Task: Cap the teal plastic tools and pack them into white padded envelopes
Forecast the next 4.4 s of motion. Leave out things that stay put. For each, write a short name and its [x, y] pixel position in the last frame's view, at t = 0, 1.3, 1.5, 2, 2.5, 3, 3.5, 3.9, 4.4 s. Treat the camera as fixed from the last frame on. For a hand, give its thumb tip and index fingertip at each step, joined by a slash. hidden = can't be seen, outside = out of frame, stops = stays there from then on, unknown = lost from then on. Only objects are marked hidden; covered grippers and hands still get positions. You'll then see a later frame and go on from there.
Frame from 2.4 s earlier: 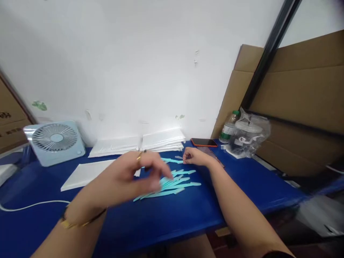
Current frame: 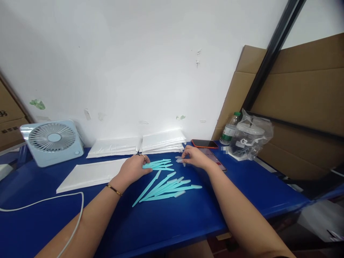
teal plastic tool: [183, 188] [183, 188] [183, 188] [183, 188] [183, 188] [183, 188] [183, 188] [183, 190] [169, 180]
left hand: [152, 169]/[148, 166] [155, 170]/[152, 171] [161, 180]/[156, 181] [157, 177]/[155, 179] [163, 183]/[159, 185] [157, 174]/[154, 175] [158, 178]/[156, 181] [164, 180]/[160, 181] [160, 179]/[158, 182]
right hand: [182, 162]/[183, 161] [181, 165]/[181, 166] [179, 170]/[179, 169] [177, 174]/[178, 172] [181, 180]/[180, 176] [186, 171]/[186, 168] [182, 176]/[182, 174] [195, 184]/[193, 179] [184, 179]/[184, 176]

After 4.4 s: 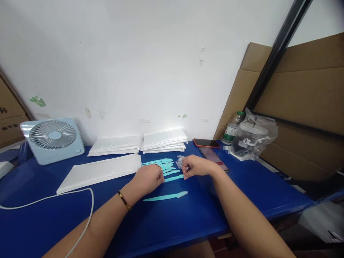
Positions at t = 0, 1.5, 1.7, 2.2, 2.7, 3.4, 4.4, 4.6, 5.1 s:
teal plastic tool: [166, 197] [161, 162] [160, 160] [160, 159] [163, 163] [166, 188] stops
teal plastic tool: [171, 179] [163, 175] [163, 175] [163, 175] [163, 175] [163, 175] [170, 175] stops
clear plastic cap: [183, 193] [180, 152] [180, 154] [175, 152] [175, 161] [182, 188] stops
clear plastic cap: hidden hidden hidden hidden hidden [183, 169] [183, 172] [184, 171] [179, 175]
left hand: [162, 178]/[160, 181] [159, 163]/[157, 164] [157, 161]/[156, 162] [157, 161]/[156, 160] [162, 166]/[162, 166] [162, 173]/[159, 177] [164, 174]/[161, 179] [163, 174]/[161, 179] [165, 177]/[162, 182]
right hand: [186, 179]/[186, 175] [184, 152]/[180, 151] [181, 152]/[180, 154] [179, 154]/[179, 153] [176, 159]/[175, 159] [186, 171]/[186, 170] [187, 172]/[185, 172] [188, 172]/[186, 172] [183, 177]/[180, 177]

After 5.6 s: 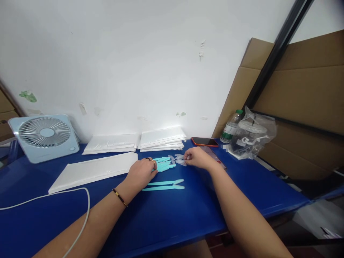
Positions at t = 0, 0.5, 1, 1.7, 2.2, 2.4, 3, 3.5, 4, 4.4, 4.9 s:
teal plastic tool: hidden [162, 169] [164, 168] [165, 179] [165, 179] [165, 179] [165, 179] [165, 179] [165, 179] [165, 179] hidden
teal plastic tool: hidden hidden hidden hidden [161, 171] [161, 170] [165, 170] [166, 176] [166, 176] [166, 176] hidden
clear plastic cap: hidden hidden [177, 163] [179, 176] [179, 176] [179, 176] hidden hidden hidden hidden hidden
right hand: [186, 163]/[185, 161] [184, 160]/[182, 161] [181, 163]/[178, 164] [186, 165]/[184, 163] [184, 164]/[181, 164] [181, 164]/[179, 164] [179, 170]/[176, 171] [174, 163]/[177, 163] [181, 165]/[177, 165] [181, 167]/[176, 168] [177, 171]/[172, 173]

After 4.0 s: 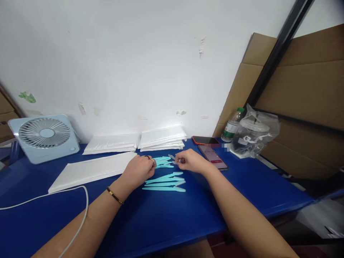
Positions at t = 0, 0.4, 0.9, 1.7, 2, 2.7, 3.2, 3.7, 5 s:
teal plastic tool: [163, 166] [164, 167] [165, 170] [166, 177] [166, 177] hidden hidden hidden hidden
teal plastic tool: hidden hidden hidden [162, 166] [162, 164] [166, 168] [164, 173] [164, 173] hidden
left hand: [151, 166]/[149, 171] [154, 167]/[151, 172] [157, 169]/[154, 174] [154, 168]/[154, 169] [156, 165]/[155, 168] [158, 167]/[158, 169] [155, 169]/[157, 168] [155, 168]/[152, 172] [158, 166]/[156, 168]
right hand: [181, 165]/[177, 165] [181, 166]/[176, 167] [177, 171]/[172, 172] [189, 164]/[187, 164] [186, 165]/[183, 165] [179, 169]/[175, 170] [183, 160]/[180, 160] [180, 167]/[178, 168] [175, 157]/[173, 156]

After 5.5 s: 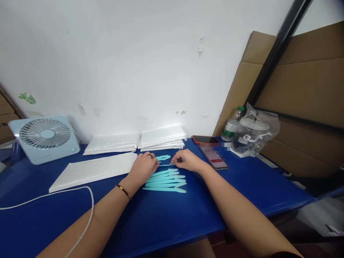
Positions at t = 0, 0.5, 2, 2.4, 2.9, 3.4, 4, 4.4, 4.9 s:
teal plastic tool: hidden hidden hidden hidden [157, 155] [161, 158] [160, 167] hidden hidden
left hand: [159, 163]/[156, 166] [159, 167]/[157, 164] [160, 166]/[159, 167] [149, 160]/[148, 162] [148, 154]/[148, 158] [152, 156]/[153, 160] [151, 163]/[150, 165] stops
right hand: [177, 164]/[172, 165] [180, 157]/[175, 158] [172, 164]/[171, 163] [181, 162]/[180, 163] [179, 153]/[176, 154] [174, 157]/[170, 156] [179, 158]/[177, 158] [180, 160]/[177, 159] [184, 166]/[176, 163]

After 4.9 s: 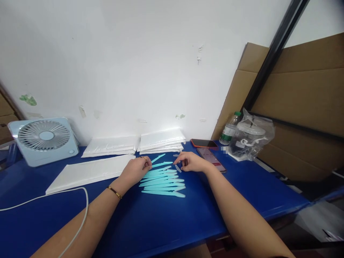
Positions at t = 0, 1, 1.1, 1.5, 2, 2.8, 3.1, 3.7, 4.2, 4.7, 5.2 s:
bunch of capped teal tools: hidden hidden hidden hidden hidden [162, 183] [162, 183] [164, 181] [166, 175] [156, 168] [162, 180]
left hand: [151, 166]/[150, 168] [152, 169]/[153, 171] [154, 167]/[155, 169] [149, 164]/[150, 165] [146, 156]/[147, 161] [153, 160]/[150, 167] [153, 159]/[150, 168] [160, 195]/[160, 171] [161, 181]/[163, 175] [162, 170]/[162, 167] [164, 177]/[166, 174]
right hand: [183, 169]/[175, 166] [174, 166]/[173, 168] [176, 163]/[174, 164] [178, 158]/[175, 159] [177, 155]/[177, 157] [175, 155]/[173, 154] [175, 156]/[173, 155] [174, 187]/[164, 165] [173, 177]/[168, 173] [146, 153]/[151, 161] [161, 196]/[164, 194]

